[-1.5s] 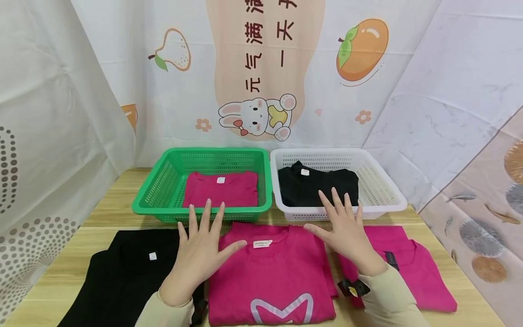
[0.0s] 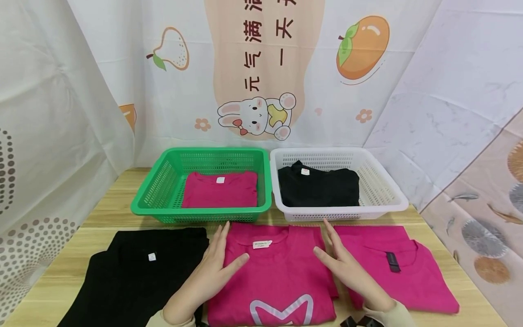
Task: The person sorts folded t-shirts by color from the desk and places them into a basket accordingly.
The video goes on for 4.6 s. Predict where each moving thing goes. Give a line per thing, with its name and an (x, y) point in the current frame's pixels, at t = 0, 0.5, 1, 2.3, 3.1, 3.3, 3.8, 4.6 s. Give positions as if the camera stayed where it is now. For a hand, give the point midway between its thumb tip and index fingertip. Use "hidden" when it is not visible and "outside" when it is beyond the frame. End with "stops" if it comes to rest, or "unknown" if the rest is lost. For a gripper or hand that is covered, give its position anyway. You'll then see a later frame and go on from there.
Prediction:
pink t-shirt with star print: (272, 274) (272, 274) (272, 274) (281, 275) (282, 276) (282, 276) (284, 279) (280, 276)
left hand: (235, 239) (237, 241) (239, 247) (231, 248) (235, 245) (239, 249) (246, 268) (241, 262)
right hand: (319, 235) (318, 237) (320, 239) (321, 247) (318, 248) (316, 249) stops

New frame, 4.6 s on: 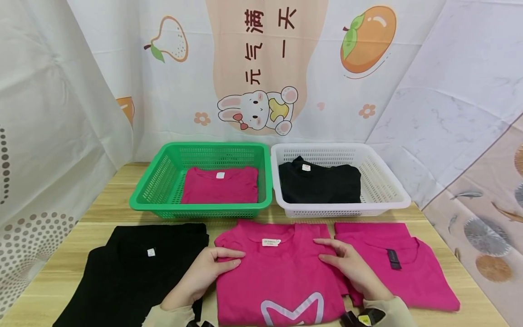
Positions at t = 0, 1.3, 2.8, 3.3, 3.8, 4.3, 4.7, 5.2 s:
pink t-shirt with star print: (280, 273) (275, 268) (254, 222) (245, 207) (239, 190) (233, 177) (226, 172) (220, 170)
left hand: (241, 259) (236, 248) (214, 212) (204, 195) (195, 178) (191, 165) (186, 161) (180, 161)
right hand: (315, 249) (311, 251) (297, 210) (286, 189) (282, 170) (278, 159) (270, 156) (263, 157)

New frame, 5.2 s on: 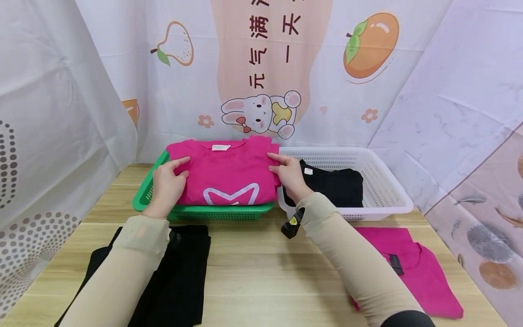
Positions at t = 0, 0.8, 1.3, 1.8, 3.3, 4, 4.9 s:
pink t-shirt with star print: (224, 173) (220, 176) (218, 178) (219, 187) stops
left hand: (184, 162) (180, 165) (177, 166) (171, 168) (210, 179) (223, 199) (244, 214)
right hand: (266, 159) (258, 163) (256, 165) (265, 166) (289, 185) (299, 199) (322, 208)

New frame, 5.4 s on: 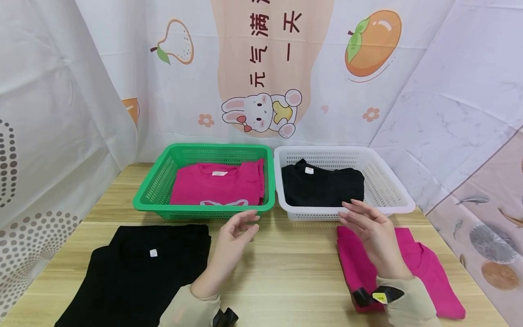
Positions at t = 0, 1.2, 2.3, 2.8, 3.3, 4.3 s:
pink t-shirt with black label: (400, 271) (400, 271) (400, 271) (400, 271) (400, 271) (371, 269)
left hand: (255, 221) (288, 238) (304, 246) (315, 246) (325, 255) (325, 257)
right hand: (353, 206) (391, 218) (403, 225) (413, 230) (409, 239) (382, 239)

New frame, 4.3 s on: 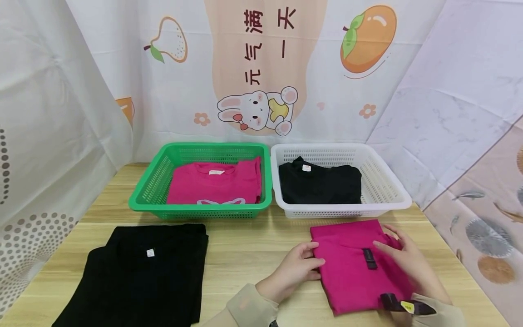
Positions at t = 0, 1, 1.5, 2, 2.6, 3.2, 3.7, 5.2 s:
pink t-shirt with black label: (368, 266) (351, 261) (344, 269) (339, 267) (334, 264) (325, 259) (312, 246) (273, 209)
left hand: (322, 255) (315, 248) (320, 256) (313, 259) (307, 254) (296, 248) (281, 235) (236, 195)
right hand: (379, 235) (371, 242) (359, 251) (355, 245) (352, 239) (346, 231) (338, 221) (301, 190)

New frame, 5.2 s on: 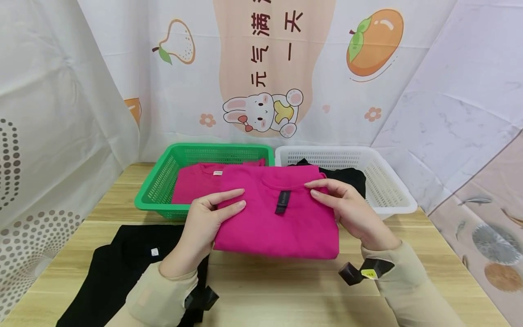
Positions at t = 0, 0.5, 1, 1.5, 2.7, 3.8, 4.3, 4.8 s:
pink t-shirt with black label: (278, 211) (265, 202) (257, 191) (244, 182) (225, 168) (225, 173) (222, 185) (222, 185)
left hand: (241, 196) (231, 190) (224, 182) (209, 172) (188, 161) (191, 169) (185, 173) (185, 171)
right hand: (306, 192) (297, 188) (290, 175) (277, 167) (255, 166) (253, 171) stops

